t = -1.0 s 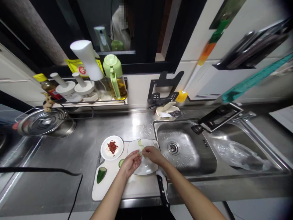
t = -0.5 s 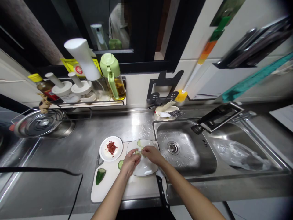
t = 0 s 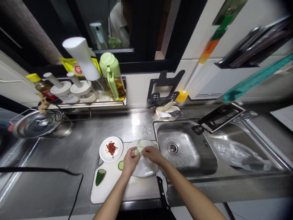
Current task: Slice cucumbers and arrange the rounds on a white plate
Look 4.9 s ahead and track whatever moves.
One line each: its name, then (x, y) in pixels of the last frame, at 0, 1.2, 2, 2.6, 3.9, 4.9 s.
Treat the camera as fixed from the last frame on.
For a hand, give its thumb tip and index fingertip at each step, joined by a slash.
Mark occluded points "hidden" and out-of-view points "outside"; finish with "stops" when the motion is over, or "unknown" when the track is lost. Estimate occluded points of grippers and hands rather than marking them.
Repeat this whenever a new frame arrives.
thin cucumber slice: (121, 165) (121, 165) (121, 165) (121, 165) (121, 166) (135, 167)
left hand: (140, 155)/(137, 148) (137, 148)/(137, 147) (137, 149)/(136, 146) (137, 149)/(137, 148) (120, 167)/(119, 165) (135, 163)/(135, 165)
right hand: (143, 153)/(144, 156) (144, 143)/(143, 144) (144, 142)/(144, 143) (147, 150)/(144, 146) (148, 173)/(144, 171) (140, 168)/(138, 169)

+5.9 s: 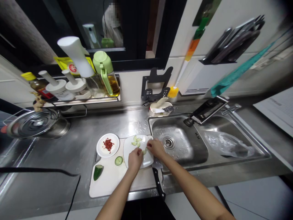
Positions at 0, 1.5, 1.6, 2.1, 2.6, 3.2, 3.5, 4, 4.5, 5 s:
thin cucumber slice: (119, 161) (119, 161) (119, 161) (119, 161) (119, 161) (119, 160) (119, 161) (119, 161) (119, 161) (131, 159)
left hand: (141, 152)/(142, 152) (142, 154)/(145, 151) (142, 153)/(145, 152) (142, 153)/(145, 151) (124, 159)/(125, 155) (117, 163)/(117, 158) (117, 162)/(116, 160) (117, 162)/(116, 161) (120, 161)/(119, 161) (130, 159)/(130, 160)
right hand: (149, 146)/(148, 147) (148, 157)/(147, 149) (148, 157)/(147, 149) (148, 157)/(147, 148) (140, 171)/(140, 162) (140, 173)/(139, 164) (139, 174)/(139, 165) (140, 175)/(139, 165) (138, 172)/(136, 165) (133, 159)/(132, 161)

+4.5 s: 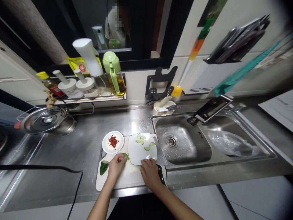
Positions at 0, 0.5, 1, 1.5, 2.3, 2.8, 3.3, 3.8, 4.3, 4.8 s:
thin cucumber slice: (125, 157) (136, 156) (144, 156) (150, 150) stops
left hand: (125, 157)/(124, 158) (136, 155)/(135, 156) (144, 150)/(143, 153) (146, 146)/(146, 146) (147, 142)/(148, 144) (147, 142)/(147, 143) (147, 144)/(148, 146) (134, 148)/(135, 148) (121, 159)/(121, 156) (121, 158)/(122, 159)
right hand: (143, 168)/(141, 161) (138, 156)/(137, 157) (147, 157)/(146, 159) (155, 152)/(154, 151) (154, 148)/(153, 149) (154, 148)/(153, 149) (154, 155)/(151, 152) (154, 158)/(151, 155) (148, 163)/(145, 161) (147, 164)/(144, 163)

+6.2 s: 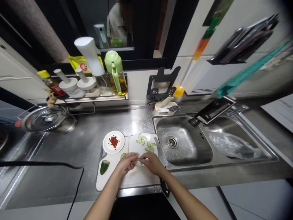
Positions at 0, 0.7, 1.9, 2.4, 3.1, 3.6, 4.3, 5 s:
left hand: (139, 155)/(137, 155) (142, 158)/(141, 154) (139, 154)/(141, 153) (137, 153)/(140, 151) (138, 158)/(143, 154) (137, 158)/(142, 153) (121, 161)/(121, 156) (123, 159)/(123, 159)
right hand: (141, 159)/(139, 162) (146, 159)/(144, 160) (147, 160)/(145, 157) (147, 161)/(146, 161) (146, 171)/(143, 165) (145, 170)/(143, 164) (143, 176)/(141, 174) (141, 172)/(139, 171)

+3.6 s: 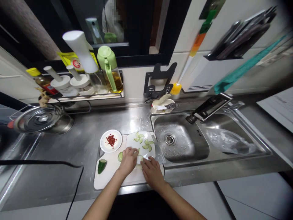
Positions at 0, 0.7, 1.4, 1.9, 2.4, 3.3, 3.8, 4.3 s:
thin cucumber slice: (120, 157) (121, 156) (122, 156) (127, 159) (133, 158) (139, 156) stops
left hand: (134, 156)/(140, 151) (119, 160)/(119, 155) (120, 157)/(120, 158) (129, 159)/(128, 159) (132, 152)/(136, 156) (136, 157)/(136, 155) stops
right hand: (143, 168)/(141, 162) (141, 174)/(138, 171) (139, 170)/(136, 169) (132, 158)/(130, 157) (137, 158)/(136, 159) (144, 151)/(143, 153) stops

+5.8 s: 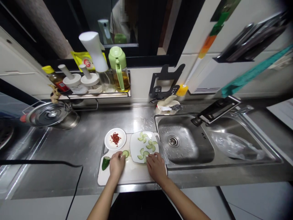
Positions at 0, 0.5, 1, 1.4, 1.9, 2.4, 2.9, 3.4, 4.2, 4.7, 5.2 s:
thin cucumber slice: (125, 154) (126, 154) (125, 154) (126, 154) (128, 153) (129, 151) (132, 149) (134, 148) (135, 148) stops
left hand: (122, 155)/(122, 154) (123, 155)/(123, 156) (123, 155)/(123, 155) (123, 155)/(123, 156) (127, 155)/(125, 155) (128, 148)/(131, 151) (130, 147)/(129, 146) (131, 149)/(131, 150) (130, 149)/(130, 148) (134, 155)/(136, 149) (134, 154)/(135, 149)
right hand: (148, 161)/(146, 159) (147, 162)/(145, 160) (142, 162)/(140, 158) (141, 162)/(138, 160) (131, 153)/(128, 153) (131, 151)/(129, 152) (137, 148)/(136, 150) (139, 145)/(139, 146) (139, 143)/(138, 143) (141, 153)/(139, 146) (139, 154)/(138, 147)

